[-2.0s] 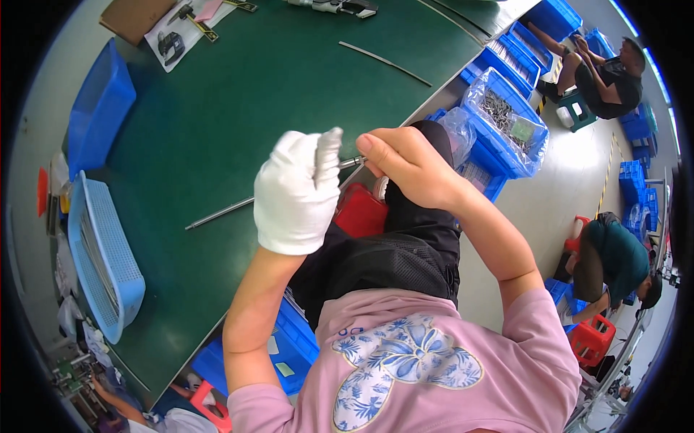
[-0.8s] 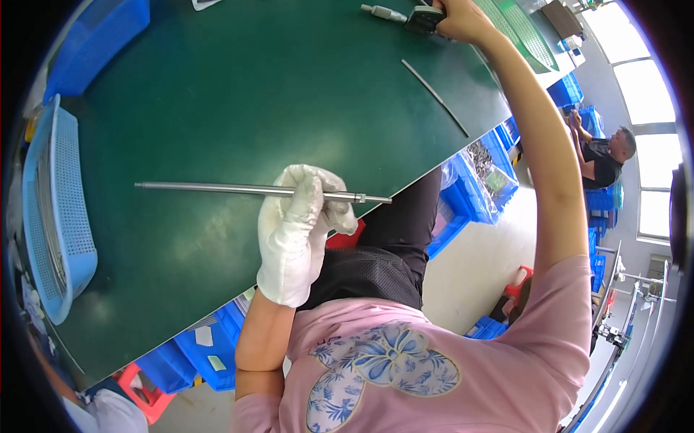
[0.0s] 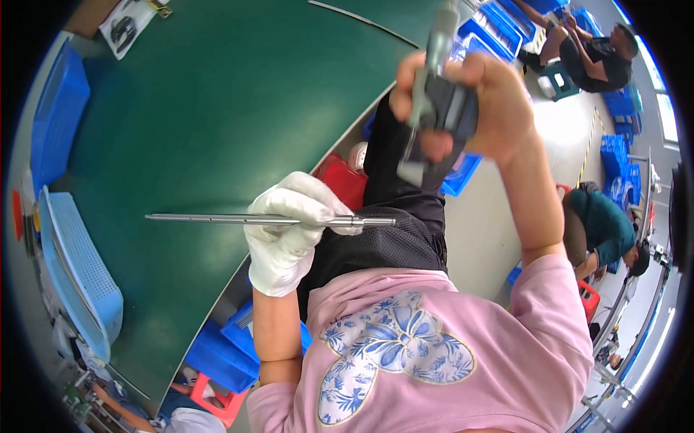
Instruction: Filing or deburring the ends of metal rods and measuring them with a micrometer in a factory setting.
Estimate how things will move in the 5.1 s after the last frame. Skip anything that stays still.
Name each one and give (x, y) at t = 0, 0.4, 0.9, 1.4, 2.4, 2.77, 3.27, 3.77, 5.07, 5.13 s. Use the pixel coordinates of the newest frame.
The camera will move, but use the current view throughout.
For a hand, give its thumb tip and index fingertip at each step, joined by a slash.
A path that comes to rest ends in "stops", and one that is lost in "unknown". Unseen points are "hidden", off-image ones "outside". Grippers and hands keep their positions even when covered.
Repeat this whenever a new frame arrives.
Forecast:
steel rod with stepped ends: (270, 220) (291, 218) (285, 216) (284, 215) (282, 209) (284, 207) (286, 211) (286, 217) (279, 215) (278, 213)
gray digital micrometer: (440, 106) (423, 161) (414, 169) (409, 171) (396, 169) (408, 171) (409, 174) (414, 178) (430, 159) (453, 129)
left hand: (324, 231)/(324, 214) (340, 238)/(337, 226) (338, 239)/(334, 228) (337, 237)/(335, 228) (315, 224)/(327, 215) (324, 220)/(338, 221) (319, 221)/(331, 221) (322, 229)/(335, 229) (308, 233)/(326, 236) (312, 228)/(325, 236)
right hand: (457, 59)/(399, 73) (443, 81)/(378, 154) (436, 82)/(368, 167) (435, 82)/(361, 163) (418, 87)/(345, 164) (428, 94)/(359, 163) (431, 90)/(353, 169) (429, 96)/(355, 169) (440, 91)/(369, 150) (442, 73)/(394, 103)

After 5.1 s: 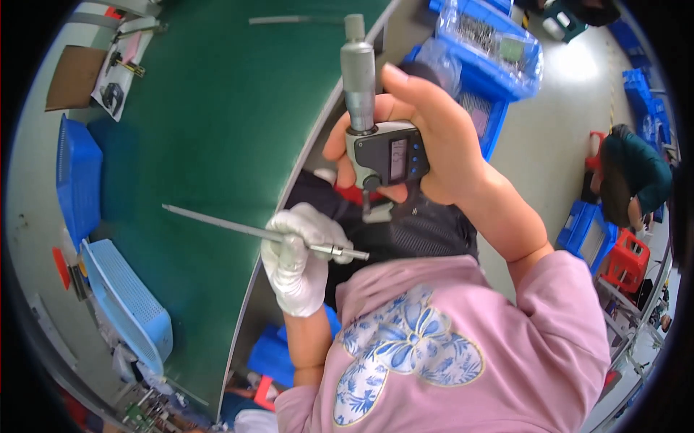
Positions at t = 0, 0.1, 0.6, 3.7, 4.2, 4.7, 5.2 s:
steel rod with stepped ends: (264, 233) (264, 230) (244, 200) (225, 176) (278, 209) (283, 215) (307, 187)
gray digital micrometer: (380, 149) (392, 110) outside outside stops
thin flat metal file: (296, 19) (296, 19) (296, 19) (296, 19) (313, 24) (395, 137) (379, 122)
left hand: (289, 245)/(316, 242) (293, 239)/(316, 241) (301, 186)/(326, 183) (275, 163)/(297, 165) (327, 180)/(364, 179) (330, 191)/(354, 188) (321, 214)/(315, 183)
right hand: (385, 67)/(335, 151) (378, 48)/(349, 95) outside unknown

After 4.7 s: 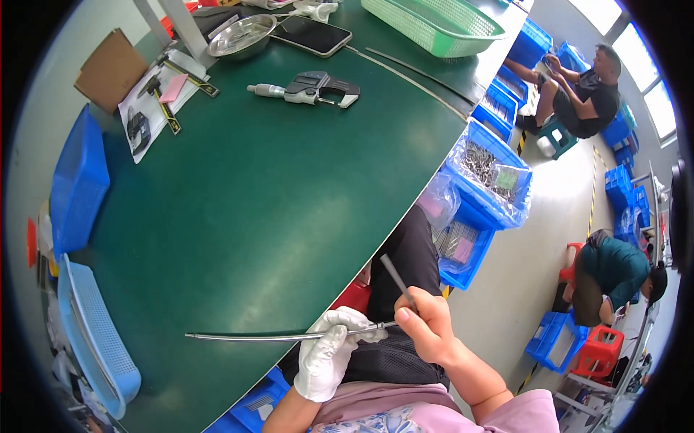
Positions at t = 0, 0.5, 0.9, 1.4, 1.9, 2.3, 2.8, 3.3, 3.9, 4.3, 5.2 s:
steel rod with stepped ends: (291, 337) (319, 319) (302, 318) stops
thin flat metal file: (403, 290) (393, 277) (405, 259) (369, 289) (373, 283) (372, 288) (370, 287) (400, 296) (395, 285) (377, 288) (369, 279)
left hand: (340, 327)/(359, 327) (331, 347)/(332, 323) (356, 305)/(362, 290) (352, 301)/(357, 283) (354, 299)/(357, 284) (354, 299)/(357, 284) (354, 298)/(356, 285) (353, 289)/(349, 286) (355, 291)/(353, 286) (357, 293)/(360, 283) (357, 291)/(354, 282)
right hand: (398, 311)/(401, 319) (388, 295)/(392, 296) (404, 285)/(399, 293) (372, 303)/(368, 308) (372, 298)/(368, 304) (372, 299)/(369, 308) (368, 297)/(367, 308) (394, 310)/(386, 319) (397, 303)/(380, 297) (382, 305)/(369, 306) (380, 308)/(377, 285)

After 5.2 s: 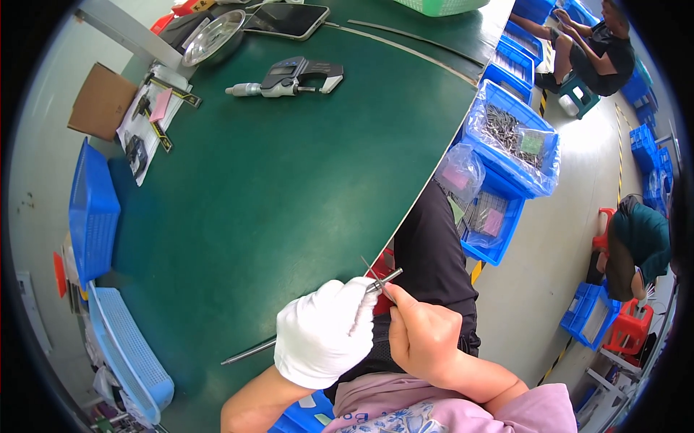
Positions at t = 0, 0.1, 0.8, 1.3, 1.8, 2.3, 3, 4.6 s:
thin flat metal file: (378, 279) (377, 278) (385, 283) (380, 285) (376, 277) (381, 285) (419, 287) (439, 306)
right hand: (394, 307)/(388, 285) (394, 308)/(389, 285) (408, 310)/(399, 290) (405, 307)/(395, 286) (404, 301)/(392, 279) (406, 311)/(398, 290) (426, 306)/(414, 291) (439, 322)/(427, 321)

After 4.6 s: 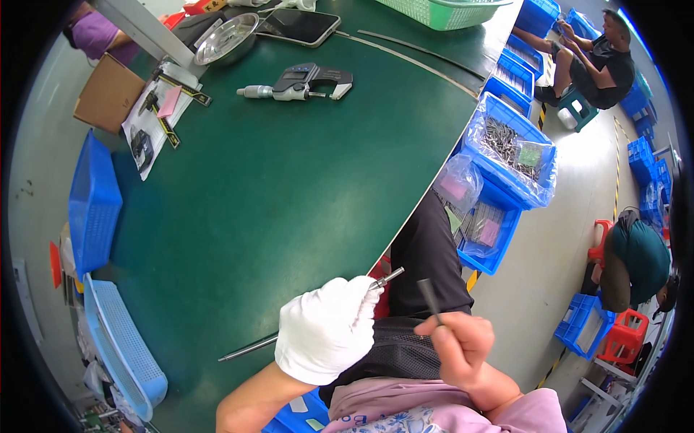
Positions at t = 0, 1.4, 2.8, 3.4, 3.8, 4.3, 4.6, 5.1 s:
steel rod with stepped ends: (311, 322) (365, 293) (302, 328) (283, 322) (326, 258) (343, 236) (343, 237) (304, 274)
thin flat metal file: (434, 309) hidden (415, 265) (421, 214) (423, 187) (437, 171) (441, 178) (411, 205)
steel rod with stepped ends: hidden hidden hidden hidden hidden hidden (116, 369) (125, 385)
left hand: (367, 293)/(364, 288) (437, 270)/(435, 276) (362, 299)/(357, 295) (332, 308)/(321, 293) (121, 372)/(126, 372) (140, 356)/(143, 368) (136, 383)/(143, 381) (169, 386)/(175, 381)
right hand: (433, 324)/(421, 323) (470, 224)/(462, 233) (402, 289)/(402, 276) (395, 279)/(395, 269) (416, 224)/(416, 213) (424, 207)/(424, 199) (424, 208)/(428, 200) (401, 229)/(400, 222)

